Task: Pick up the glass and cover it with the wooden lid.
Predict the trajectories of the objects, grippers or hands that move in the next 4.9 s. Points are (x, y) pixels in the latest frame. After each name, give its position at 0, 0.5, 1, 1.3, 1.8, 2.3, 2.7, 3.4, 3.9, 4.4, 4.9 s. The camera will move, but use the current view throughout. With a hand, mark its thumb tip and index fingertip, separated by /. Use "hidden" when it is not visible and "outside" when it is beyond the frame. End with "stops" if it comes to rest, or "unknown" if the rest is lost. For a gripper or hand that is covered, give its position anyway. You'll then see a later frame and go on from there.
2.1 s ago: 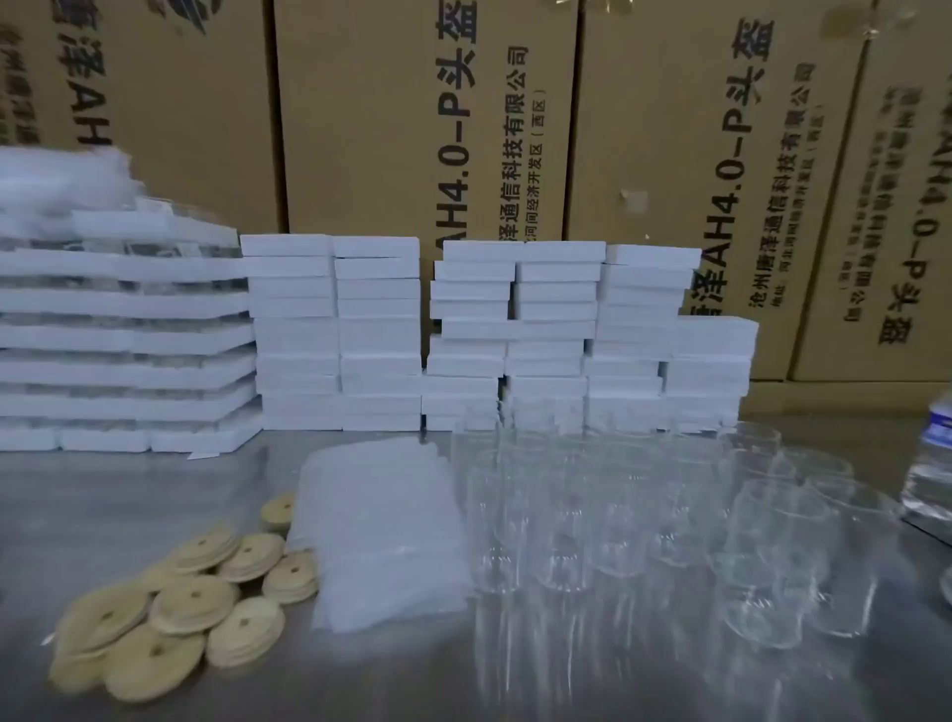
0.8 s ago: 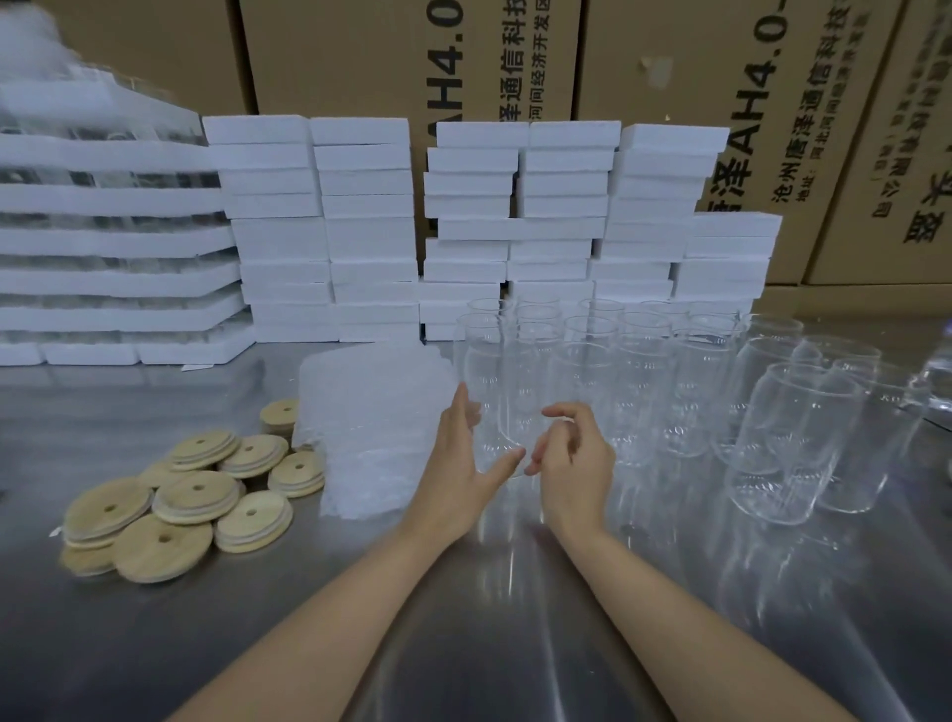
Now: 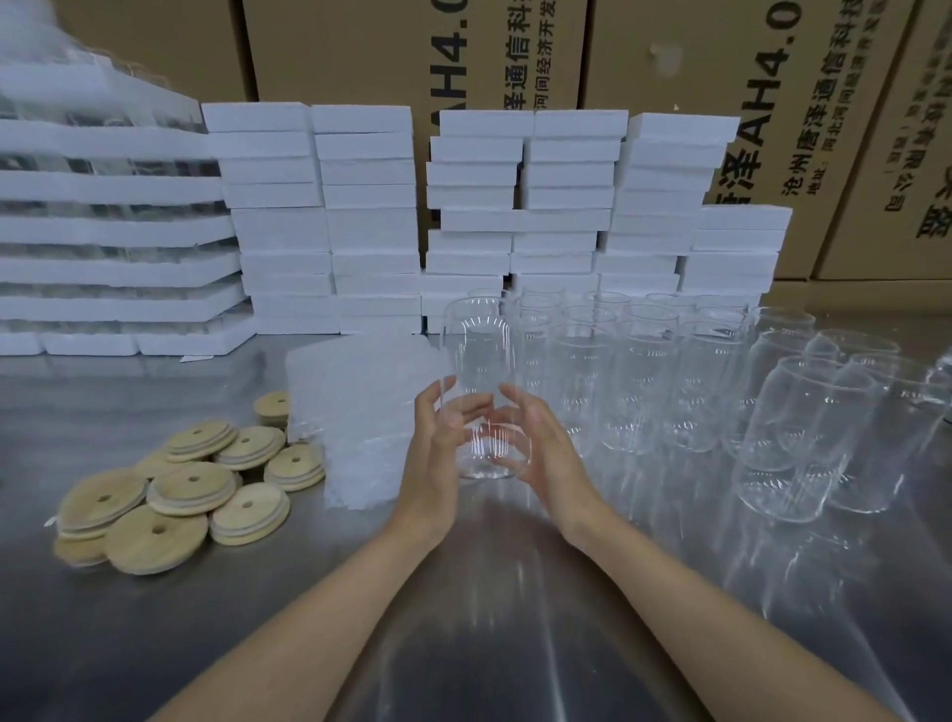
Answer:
clear drinking glass: (483, 387) (476, 413) (492, 412) (487, 423) (487, 422) (486, 426) (486, 425) (526, 432) (488, 465) (495, 462) (488, 450)
round wooden lid: (199, 436) (199, 436) (199, 436) (199, 436) (200, 441) (212, 435) (221, 427) (313, 346) (435, 379) (459, 393) (488, 384)
left hand: (464, 401)/(462, 375) (477, 389)/(448, 374) (334, 353)/(311, 319) (272, 448)/(255, 442) (275, 438)/(253, 438) (269, 436)/(272, 449) (285, 434)/(268, 436) (247, 317)/(323, 315) (455, 371)/(433, 384) (475, 394)/(484, 351) (523, 399)/(515, 359)
right hand: (512, 401)/(494, 386) (487, 408)/(495, 372) (518, 390)/(495, 382) (512, 412)/(484, 392) (511, 411)/(482, 394) (511, 414)/(479, 401) (512, 412)/(481, 400) (532, 446)/(551, 381) (484, 500)/(505, 397) (484, 501)/(509, 400) (456, 479)/(497, 382)

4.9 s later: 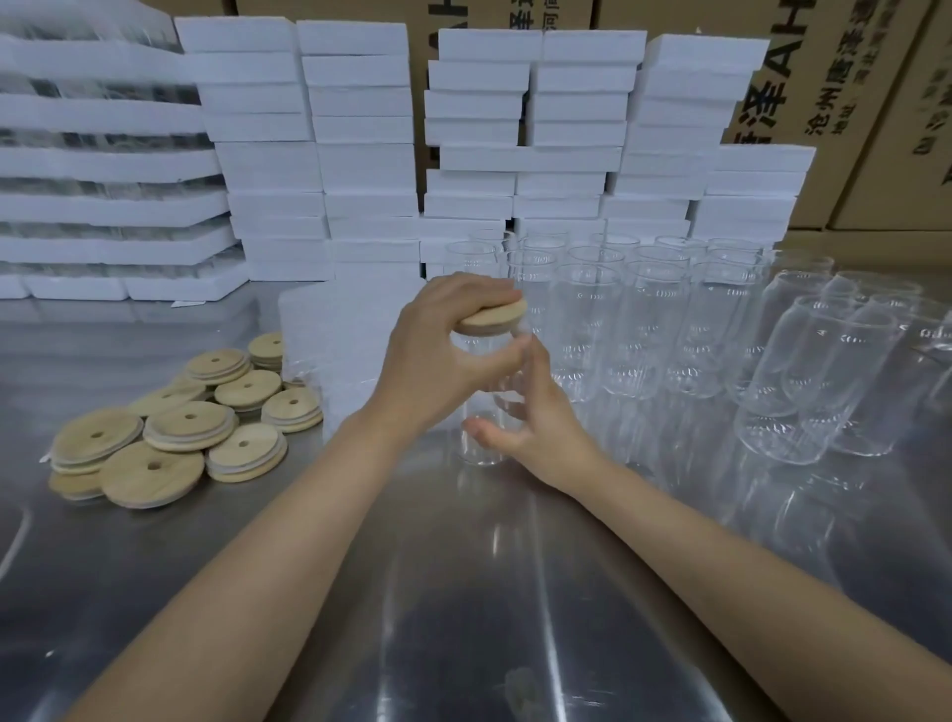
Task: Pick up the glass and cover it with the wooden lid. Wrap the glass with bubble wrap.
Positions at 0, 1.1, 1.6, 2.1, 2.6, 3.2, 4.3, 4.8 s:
clear drinking glass: (489, 392) (502, 371) (507, 371) (528, 371) (520, 374) (522, 362) (535, 359) (545, 347)
round wooden lid: (491, 316) (505, 293) (513, 296) (533, 287) (518, 286) (527, 284) (556, 286) (582, 282)
bubble wrap bag: (342, 339) (391, 303) (360, 305) (397, 342) (394, 322) (397, 342) (399, 346) (404, 349)
left hand: (528, 334)/(520, 292) (346, 263)/(338, 290) (324, 294)/(334, 308) (297, 298)/(308, 291) (331, 247)/(346, 194) (418, 384)/(391, 344) (395, 337)/(385, 347) (388, 351)/(390, 343)
right hand: (457, 416)/(499, 319) (485, 392)/(528, 318) (487, 394)/(542, 318) (499, 383)/(541, 326) (495, 390)/(534, 323) (500, 385)/(541, 322) (504, 377)/(554, 320) (511, 368)/(602, 290)

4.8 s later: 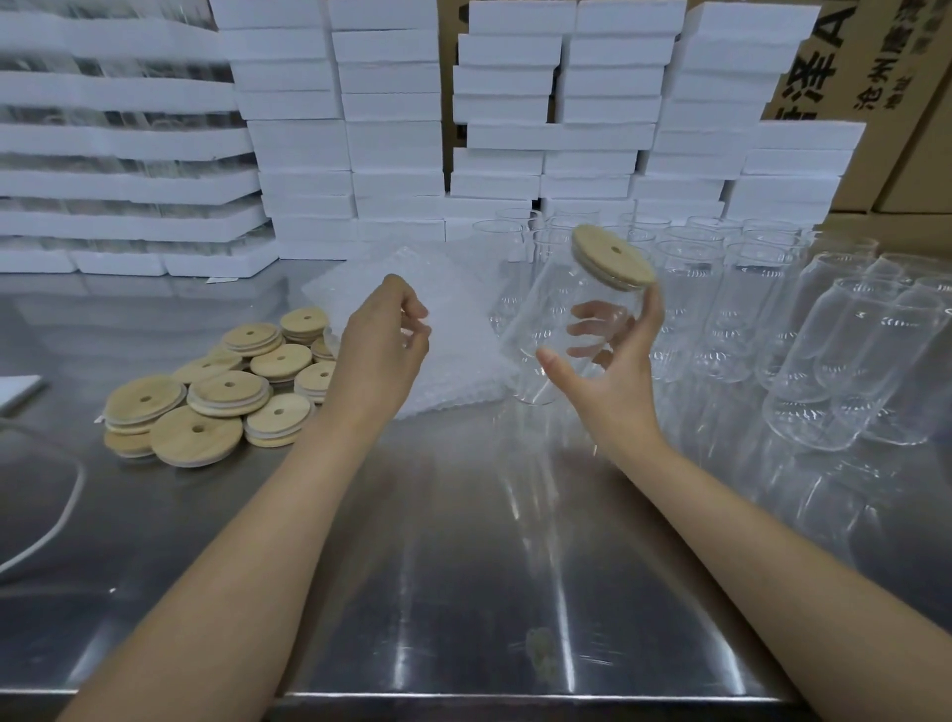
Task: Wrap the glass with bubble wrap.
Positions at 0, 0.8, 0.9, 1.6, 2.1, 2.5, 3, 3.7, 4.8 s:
clear drinking glass: (571, 325) (547, 307) (545, 306) (547, 312) (532, 303) (516, 311) (508, 301) (504, 293) (516, 366)
round wooden lid: (613, 258) (640, 285) (639, 287) (627, 319) (560, 369) (552, 376) (562, 365) (552, 352) (515, 285)
bubble wrap bag: (431, 325) (413, 299) (414, 295) (441, 293) (502, 229) (482, 252) (479, 268) (489, 278) (517, 338)
left hand: (416, 327)/(418, 318) (439, 336)/(461, 317) (439, 351)/(458, 315) (477, 344)/(471, 256) (486, 306)/(514, 288) (481, 284)/(477, 320) (535, 331)/(523, 358) (576, 354)/(525, 336) (557, 376)/(498, 288)
right hand: (536, 345)/(631, 268) (530, 326)/(635, 298) (526, 325)/(634, 298) (544, 321)/(621, 331) (580, 311)/(548, 327) (559, 318)/(538, 327) (505, 338)/(549, 329) (525, 329)/(519, 321) (585, 266)/(586, 283)

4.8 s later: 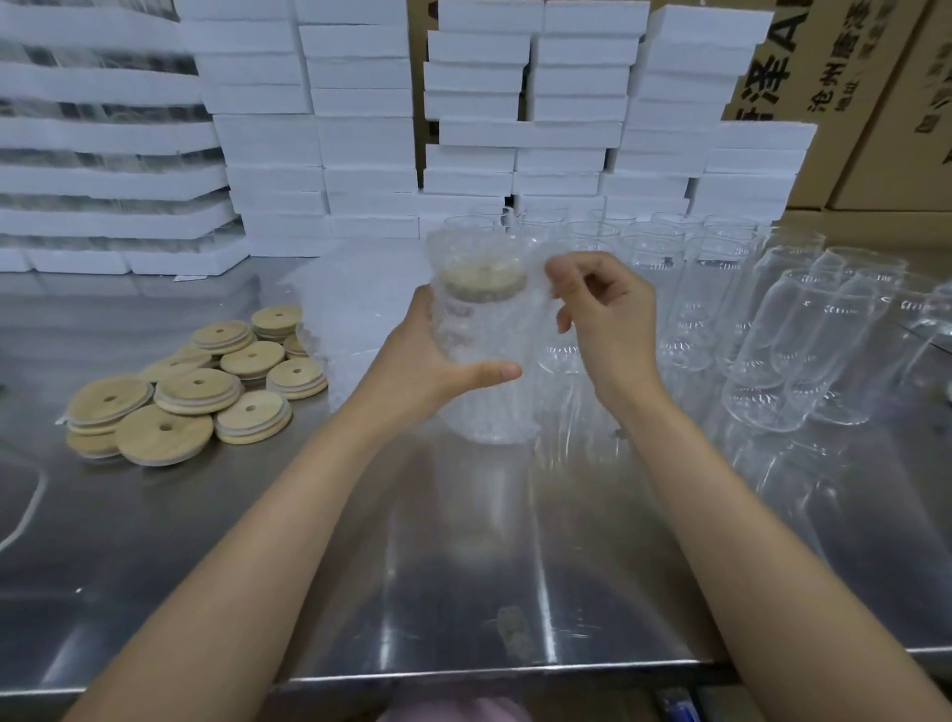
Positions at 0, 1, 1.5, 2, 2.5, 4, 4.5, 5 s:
clear drinking glass: (488, 357) (485, 365) (462, 335) (471, 348) (479, 352) (386, 296) (266, 125) (425, 223)
round wooden lid: (485, 278) (491, 286) (458, 254) (468, 267) (482, 276) (365, 219) (246, 58) (421, 183)
bubble wrap bag: (488, 330) (483, 332) (458, 302) (469, 315) (481, 322) (384, 266) (262, 90) (425, 209)
left hand: (525, 365)/(468, 282) (417, 252)/(404, 233) (491, 342)/(435, 271) (509, 368)/(455, 285) (354, 277)/(393, 295) (436, 277)/(355, 232) (307, 104)/(234, 75) (445, 218)/(413, 194)
right hand: (551, 259)/(552, 276) (554, 267)/(535, 264) (522, 341)/(507, 383) (531, 373)/(526, 388) (573, 302)/(535, 299) (492, 341)/(489, 317) (380, 387)/(379, 327) (376, 394)/(367, 336)

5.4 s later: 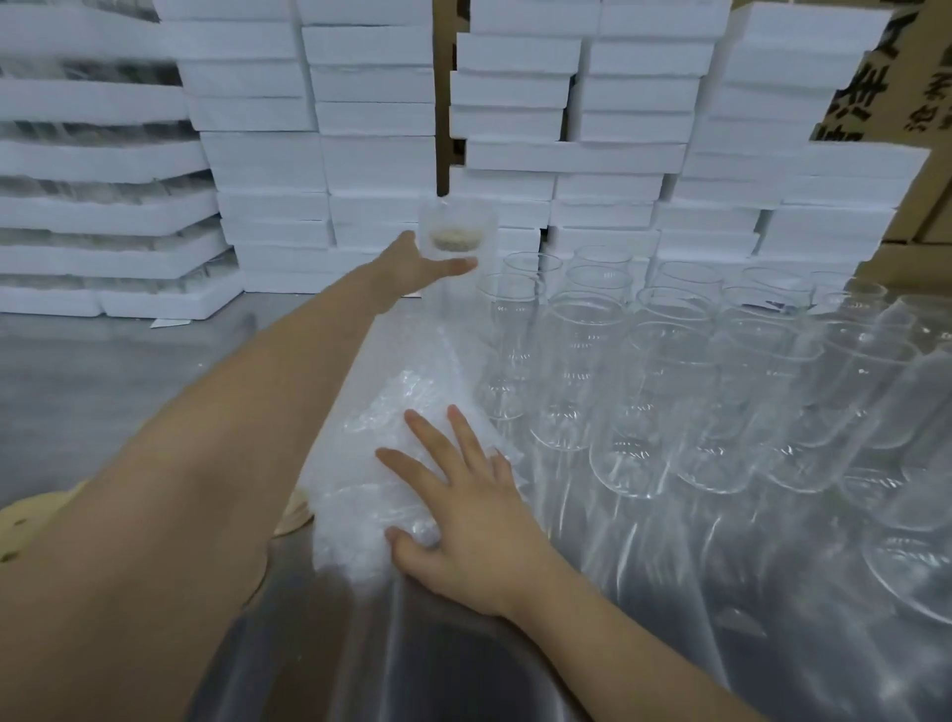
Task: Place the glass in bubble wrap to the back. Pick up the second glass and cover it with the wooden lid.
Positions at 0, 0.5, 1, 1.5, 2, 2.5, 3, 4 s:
clear drinking glass: (457, 286) (478, 369) stops
round wooden lid: (455, 238) (466, 262) stops
bubble wrap bag: (457, 271) (484, 357) stops
clear drinking glass: (573, 372) (573, 372) (573, 372) (574, 407) (516, 401) (548, 382) (547, 379) (536, 408)
left hand: (477, 253)/(459, 241) (459, 406)/(462, 389) (525, 512)/(554, 507) (572, 488)/(557, 440) (497, 443)/(524, 437) (548, 527)/(517, 396) (570, 552)/(518, 394) (399, 429)/(399, 417)
right hand: (387, 525)/(376, 443) (534, 492)/(511, 478) (617, 427)/(719, 394) (571, 459)/(656, 416) (516, 506)/(563, 407) (532, 521)/(608, 411) (530, 518)/(618, 401) (586, 446)/(551, 426)

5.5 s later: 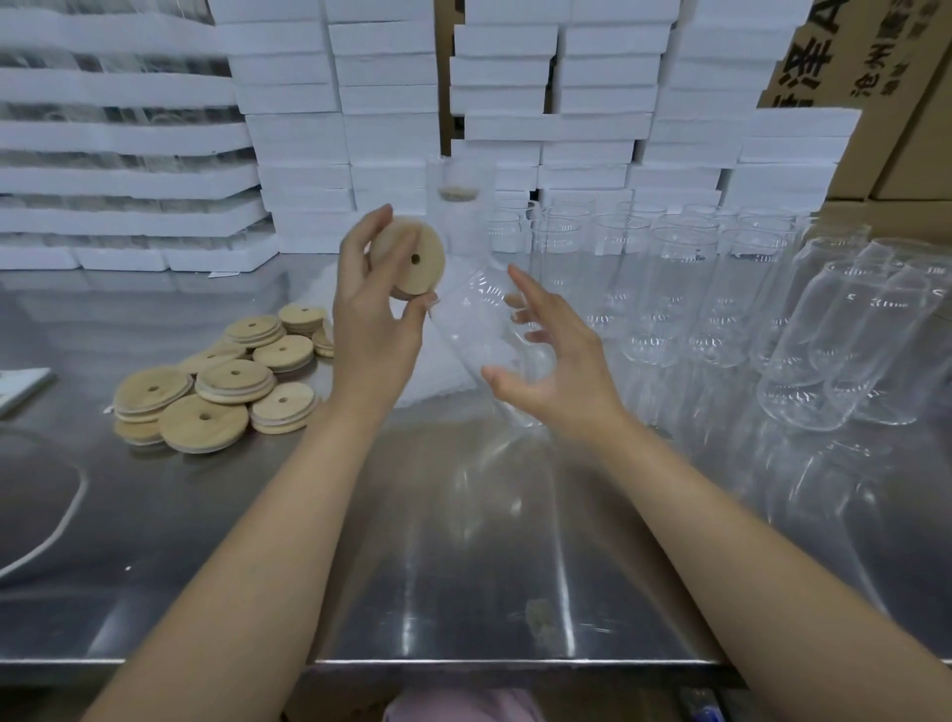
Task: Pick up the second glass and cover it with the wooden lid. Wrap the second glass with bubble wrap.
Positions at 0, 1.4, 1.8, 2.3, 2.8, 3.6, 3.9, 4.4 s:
clear drinking glass: (488, 342) (509, 344) (502, 344) (501, 352) (509, 337) (553, 329) (570, 312) (589, 303)
round wooden lid: (408, 259) (509, 262) (506, 263) (524, 264) (513, 256) (569, 272) (603, 254) (651, 246)
bubble wrap bag: (428, 342) (428, 342) (428, 342) (428, 342) (428, 342) (429, 315) (430, 314) (422, 307)
left hand: (423, 293)/(415, 229) (540, 264)/(523, 259) (519, 266)/(531, 247) (572, 261)/(544, 270) (424, 293)/(426, 302) (408, 316)/(427, 295) (428, 329)/(435, 319) (476, 339)/(476, 337)
right hand: (482, 366)/(513, 263) (471, 365)/(532, 275) (467, 362)/(529, 274) (476, 356)/(540, 276) (486, 348)/(546, 267) (524, 350)/(577, 270) (538, 324)/(614, 250) (572, 295)/(658, 251)

